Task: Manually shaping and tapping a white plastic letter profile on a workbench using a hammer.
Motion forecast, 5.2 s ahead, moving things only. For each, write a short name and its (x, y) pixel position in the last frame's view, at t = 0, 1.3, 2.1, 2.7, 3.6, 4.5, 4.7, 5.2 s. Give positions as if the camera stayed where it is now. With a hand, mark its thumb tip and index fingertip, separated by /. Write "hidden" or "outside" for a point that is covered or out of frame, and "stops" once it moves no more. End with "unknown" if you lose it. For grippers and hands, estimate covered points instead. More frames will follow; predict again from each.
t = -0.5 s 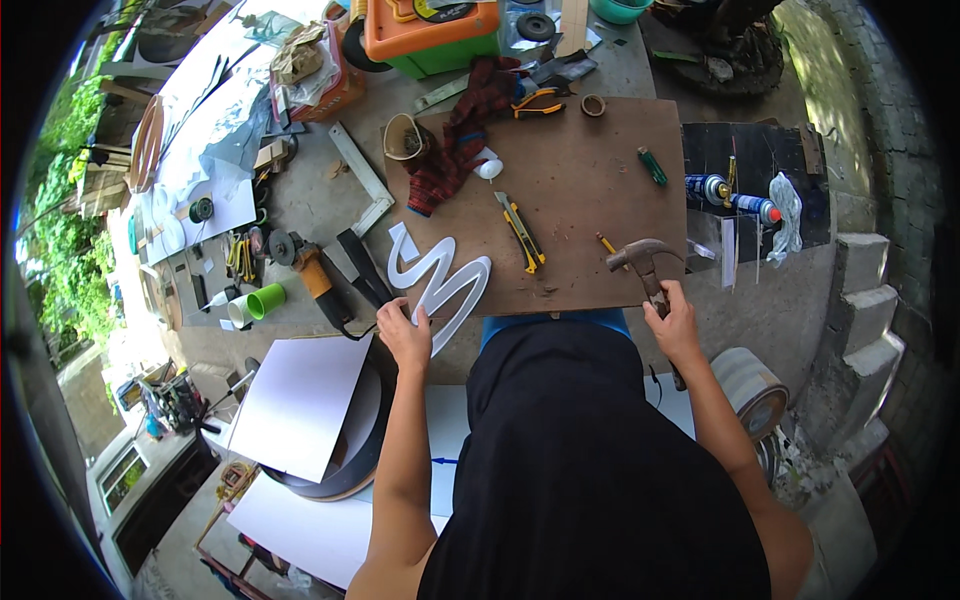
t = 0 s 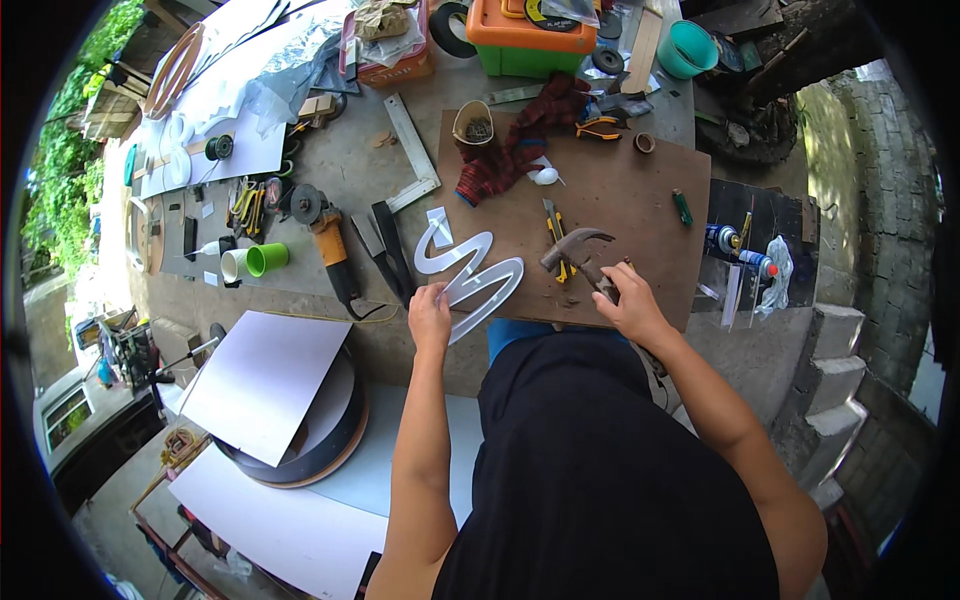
white plastic letter profile: (470, 273) (606, 240) (588, 226) (592, 233) (600, 231) (611, 241) stops
claw hammer: (594, 274) (491, 242) stops
left hand: (447, 292)/(440, 283) (587, 259)/(591, 247) (578, 236)/(577, 228) (580, 247)/(581, 238) (584, 243)/(588, 233) (598, 249)/(600, 239) (599, 250)/(600, 239) (596, 257)/(591, 227)
right hand: (597, 296)/(601, 272) (643, 281)/(640, 276) (651, 258)/(650, 254) (648, 257)/(648, 252) (653, 259)/(649, 254) (665, 255)/(657, 254) (658, 255)/(659, 251) (649, 258)/(656, 252)

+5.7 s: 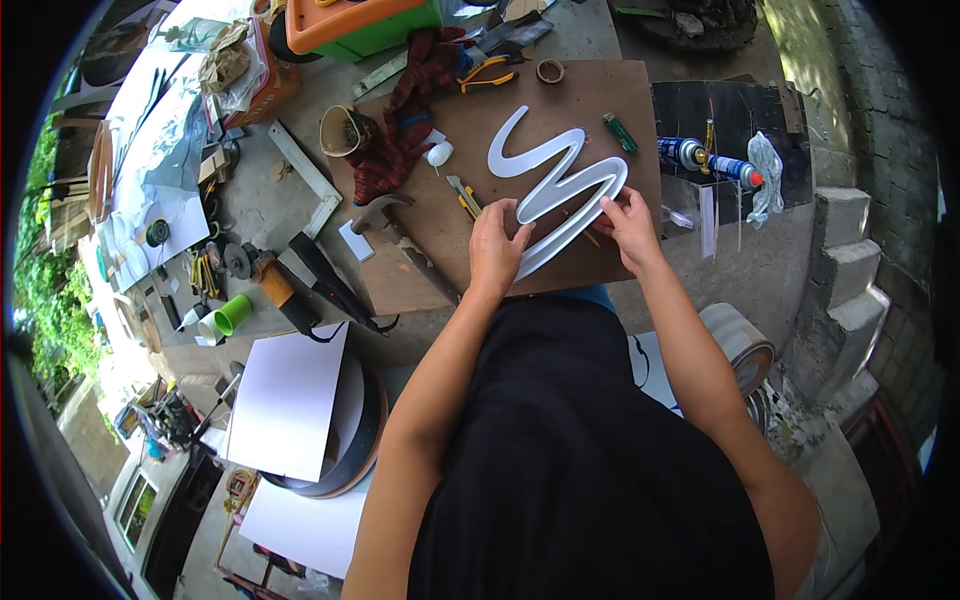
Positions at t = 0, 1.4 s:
left hand: (528, 226)/(508, 201) (483, 236)/(499, 213)
right hand: (602, 197)/(608, 185) (590, 228)/(595, 220)

